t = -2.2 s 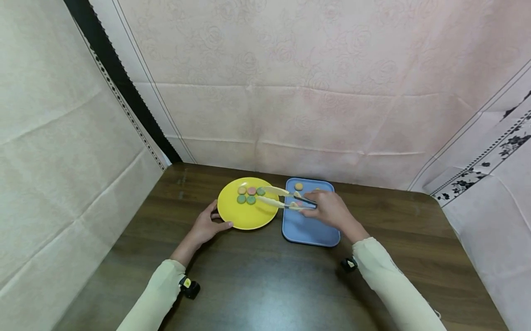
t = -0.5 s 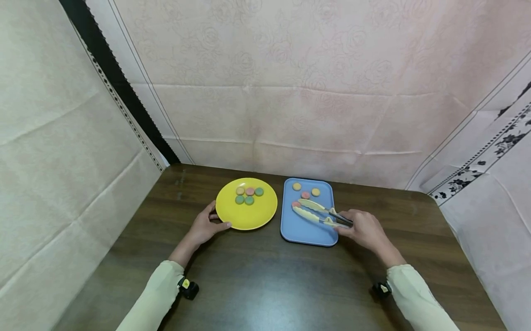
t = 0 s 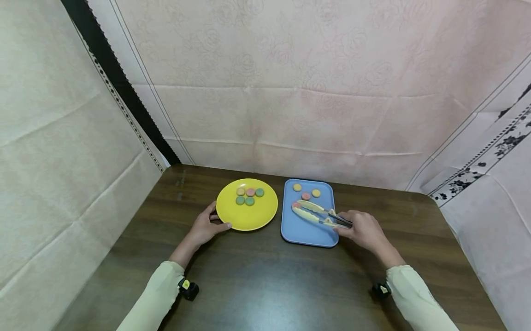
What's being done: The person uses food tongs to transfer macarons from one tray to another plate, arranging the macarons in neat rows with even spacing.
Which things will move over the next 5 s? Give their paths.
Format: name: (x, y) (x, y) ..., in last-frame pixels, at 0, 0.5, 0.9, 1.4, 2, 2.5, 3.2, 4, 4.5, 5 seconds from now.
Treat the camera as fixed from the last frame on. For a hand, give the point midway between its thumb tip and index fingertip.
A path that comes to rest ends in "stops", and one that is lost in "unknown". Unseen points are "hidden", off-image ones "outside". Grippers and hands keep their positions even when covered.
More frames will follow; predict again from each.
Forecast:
cream-tipped food tongs: (324, 216) (325, 212) (318, 202) (298, 199) (289, 204) (289, 205) (325, 193) (343, 199) stops
pink macaron: (296, 205) (297, 201) (291, 193) (270, 191) (262, 198) stops
right hand: (333, 224) (335, 220) (329, 209) (308, 203) (297, 209) (298, 209) (336, 199) (354, 207) stops

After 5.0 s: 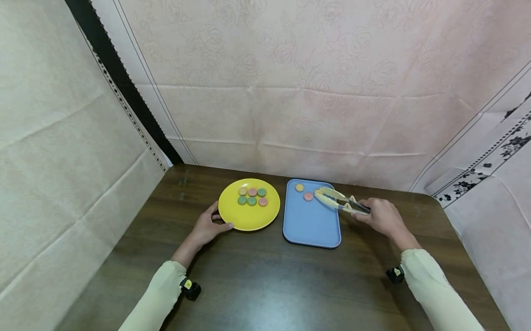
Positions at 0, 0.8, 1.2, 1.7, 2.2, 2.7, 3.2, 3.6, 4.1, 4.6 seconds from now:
cream-tipped food tongs: (344, 202) (339, 197) (315, 196) (287, 201) (272, 212) (269, 214) (269, 213) (292, 201) (326, 196) (335, 203)
yellow macaron: (319, 193) (310, 185) (283, 186) (256, 195) (244, 207) (242, 211) stops
right hand: (354, 209) (348, 206) (325, 203) (296, 206) (282, 216) (278, 219) (280, 218) (302, 207) (336, 201) (345, 210)

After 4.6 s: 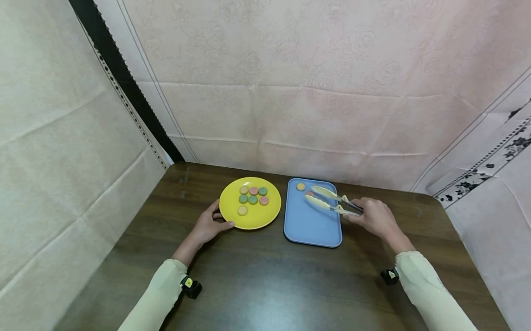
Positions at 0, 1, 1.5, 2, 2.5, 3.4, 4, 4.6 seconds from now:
cream-tipped food tongs: (336, 202) (337, 205) (338, 204) (333, 200) (309, 202) (280, 213) (295, 205) (324, 191)
pink macaron: (309, 194) (311, 195) (312, 193) (303, 187) (279, 192) (254, 209) stops
right hand: (346, 209) (347, 212) (348, 211) (342, 208) (320, 208) (290, 217) (305, 211) (334, 198)

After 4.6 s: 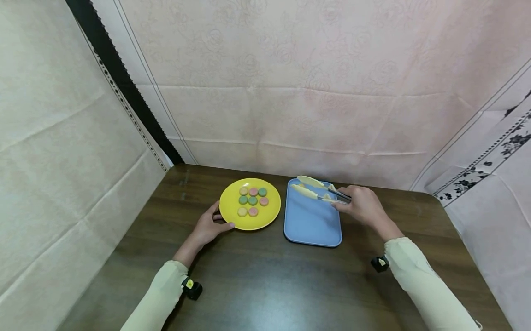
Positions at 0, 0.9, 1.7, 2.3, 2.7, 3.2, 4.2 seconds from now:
cream-tipped food tongs: (324, 191) (324, 194) (327, 194) (318, 197) (303, 205) (294, 210) (293, 210)
yellow macaron: (301, 186) (301, 187) (302, 186) (287, 190) (272, 200) (266, 208) (264, 211)
right hand: (333, 198) (333, 200) (337, 200) (329, 202) (313, 210) (305, 214) (302, 214)

